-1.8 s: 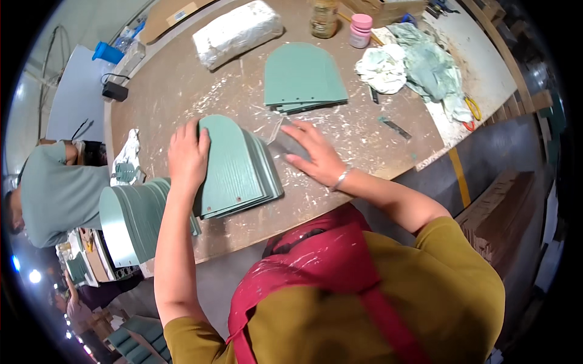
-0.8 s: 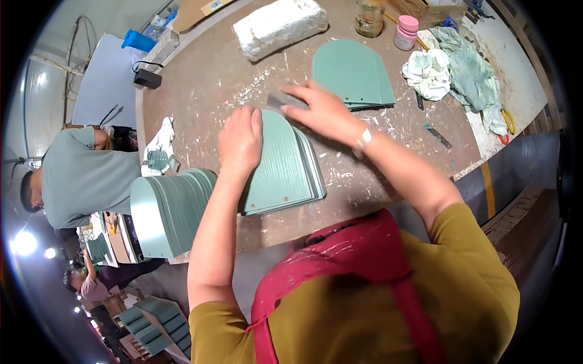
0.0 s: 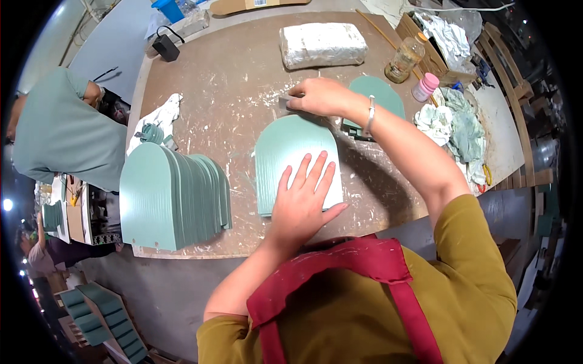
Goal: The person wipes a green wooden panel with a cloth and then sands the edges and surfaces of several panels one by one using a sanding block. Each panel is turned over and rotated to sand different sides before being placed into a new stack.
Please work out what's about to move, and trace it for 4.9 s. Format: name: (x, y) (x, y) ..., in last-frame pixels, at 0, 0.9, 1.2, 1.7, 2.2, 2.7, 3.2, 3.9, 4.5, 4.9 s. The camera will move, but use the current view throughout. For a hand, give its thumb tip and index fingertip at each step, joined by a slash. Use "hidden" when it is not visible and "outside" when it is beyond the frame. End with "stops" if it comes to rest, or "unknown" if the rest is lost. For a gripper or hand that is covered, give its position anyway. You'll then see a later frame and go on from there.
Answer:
gray sanding block: (290, 102) (242, 132) (243, 187) (247, 184) (337, 99) (344, 113) (250, 164) (296, 112) (284, 98) (282, 112)
green arched wooden panel: (296, 164) (296, 164) (297, 178) (294, 176) (293, 166) (289, 156) (299, 179) (301, 168) (294, 161) (303, 164)
left hand: (339, 205)/(330, 165) (348, 198)/(332, 161) (349, 199)/(334, 157) (347, 202)/(332, 161) (334, 208)/(335, 182) (228, 162)/(237, 149) (264, 174)/(250, 153) (272, 183)/(247, 160) (329, 217)/(321, 175) (343, 211)/(332, 170)
right hand: (288, 104)/(291, 99) (248, 147)/(246, 134) (255, 197)/(242, 186) (259, 179)/(247, 170) (338, 91)/(326, 80) (359, 99)/(342, 99) (273, 168)/(253, 130) (297, 123)/(292, 97) (281, 113)/(287, 102) (289, 111)/(290, 95)

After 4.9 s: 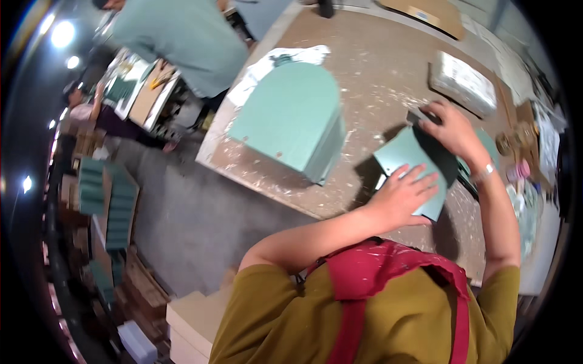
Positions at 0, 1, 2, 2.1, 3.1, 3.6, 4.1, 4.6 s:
gray sanding block: (422, 117) (449, 136) (460, 150) (455, 139) (448, 187) (445, 212) (451, 222) (485, 214)
green arched wooden panel: (416, 168) (419, 163) (425, 166) (425, 166) (423, 164) (427, 166) (419, 139) (471, 156)
left hand: (423, 226)/(435, 187) (386, 215)/(415, 176) (414, 176)/(422, 148) (415, 177)/(422, 148) (417, 177)/(424, 149) (410, 171)/(420, 144) (416, 82)/(408, 85) (485, 117)/(476, 114)
right hand: (429, 120)/(432, 108) (446, 142)/(448, 128) (455, 154)/(464, 134) (451, 151)/(459, 130) (436, 205)/(451, 178) (429, 228)/(444, 204) (449, 227)/(455, 208) (495, 218)/(489, 202)

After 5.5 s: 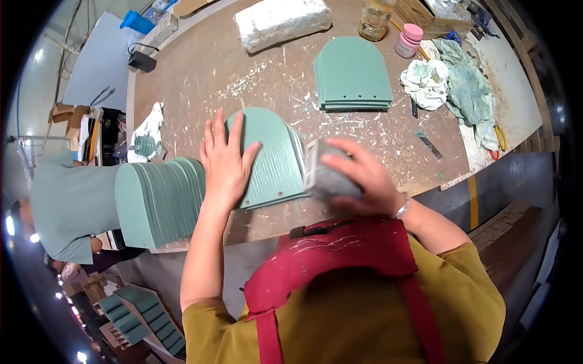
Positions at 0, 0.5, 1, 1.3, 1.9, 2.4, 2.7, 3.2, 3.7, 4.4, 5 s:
gray sanding block: (330, 173) (324, 145) (288, 143) (289, 132) (254, 84) (221, 125) (219, 142) (223, 183) (205, 149) (268, 83) (304, 88)
green arched wooden panel: (262, 157) (267, 149) (277, 158) (277, 155) (276, 149) (284, 153) (285, 150) (287, 154) (289, 152) (279, 147) (279, 153)
left hand: (256, 143)/(243, 115) (253, 137)/(237, 113) (263, 142)/(241, 112) (263, 142)/(235, 114) (313, 196)/(302, 156) (316, 193)/(306, 157) (318, 192)/(307, 157) (318, 188)/(309, 155) (321, 185)/(313, 152) (318, 190)/(315, 153) (308, 200)/(315, 176)
right hand: (331, 201)/(322, 158) (321, 164)/(317, 127) (290, 164)/(280, 129) (284, 137)/(283, 104) (249, 95)/(258, 84) (223, 133)/(225, 117) (225, 148)/(222, 135) (234, 179)/(227, 172) (231, 178)/(223, 172) (261, 91)/(257, 69) (300, 81)/(293, 71)

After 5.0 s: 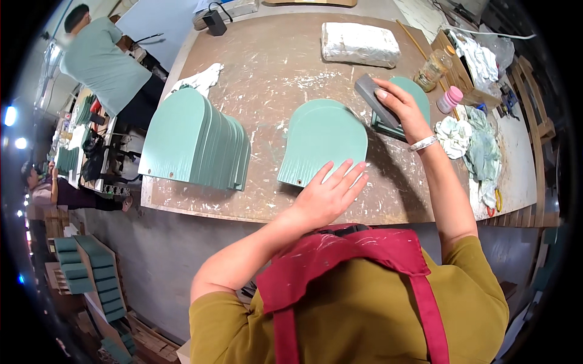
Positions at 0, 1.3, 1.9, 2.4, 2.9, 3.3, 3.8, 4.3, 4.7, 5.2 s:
gray sanding block: (375, 99) (357, 146) (361, 165) (401, 170) (374, 166) (381, 171) (411, 158) (348, 84) (313, 104) (293, 92)
left hand: (346, 193)/(363, 171) (327, 112)/(324, 91) (327, 112)/(323, 92) (334, 113)/(329, 90) (357, 117)/(352, 102) (358, 115)/(352, 102) (358, 128)/(349, 96) (353, 187)/(360, 159) (354, 189)/(360, 160) (363, 186)/(365, 159)
right hand: (378, 92)/(369, 83) (349, 177)/(344, 147) (361, 184)/(354, 158) (393, 184)/(397, 155) (368, 186)/(375, 152) (375, 186)/(380, 159) (406, 165)/(414, 143) (344, 91)/(349, 79) (316, 96)/(317, 84) (298, 100)/(298, 91)

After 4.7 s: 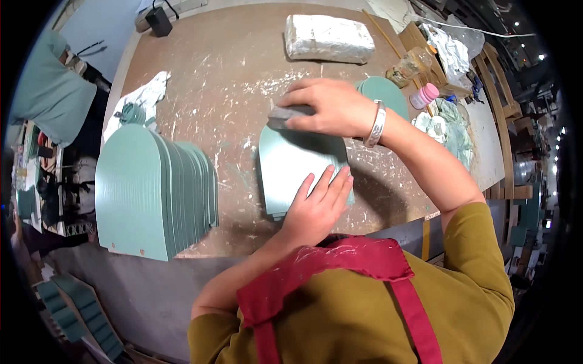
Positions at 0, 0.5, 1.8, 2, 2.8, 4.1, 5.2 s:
gray sanding block: (289, 117) (264, 104) (352, 84) (415, 119) (432, 160) (350, 166) (287, 102)
green arched wooden panel: (303, 164) (309, 158) (315, 163) (305, 158) (392, 102) stops
green arched wooden panel: hidden hidden hidden hidden (300, 172) (300, 168) (309, 164)
left hand: (342, 207)/(347, 179) (351, 204)/(352, 177) (278, 184)/(261, 167) (254, 179)/(240, 186) (363, 100)/(347, 96) (308, 108)/(295, 115) (342, 206)/(344, 182)
right hand: (293, 109)/(290, 91) (272, 116)/(268, 102) (349, 100)/(347, 70) (419, 119)/(414, 100) (436, 157)/(434, 141) (345, 183)/(350, 152) (290, 117)/(289, 102)

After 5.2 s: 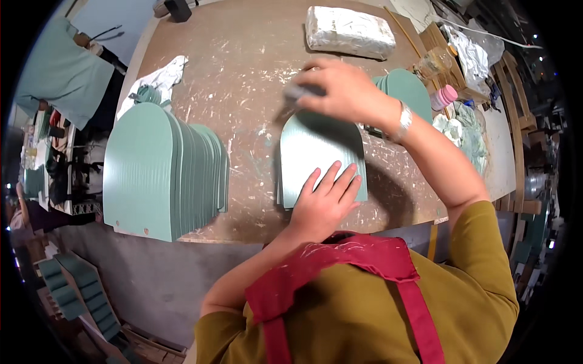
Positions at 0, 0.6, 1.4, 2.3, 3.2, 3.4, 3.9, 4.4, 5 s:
gray sanding block: (302, 92) (267, 158) (279, 101) (387, 128) (375, 122) (390, 140) (358, 198) (369, 131) (356, 100)
green arched wooden panel: (322, 157) (324, 168) (325, 154) (314, 156) (319, 155) (329, 159) (327, 162) (328, 160) (334, 157)
left hand: (352, 203)/(356, 177) (359, 204)/(360, 178) (357, 202)/(358, 177) (284, 178)/(265, 161) (354, 209)/(357, 180) (342, 157)/(341, 120) (338, 134)/(333, 104) (335, 129)/(333, 103) (335, 126)/(327, 97)
right hand: (305, 107)/(305, 92) (278, 154)/(273, 144) (286, 121)/(277, 108) (395, 121)/(382, 107) (393, 113)/(376, 105) (390, 144)/(388, 120) (356, 204)/(360, 175) (365, 152)/(370, 122) (355, 116)/(360, 93)

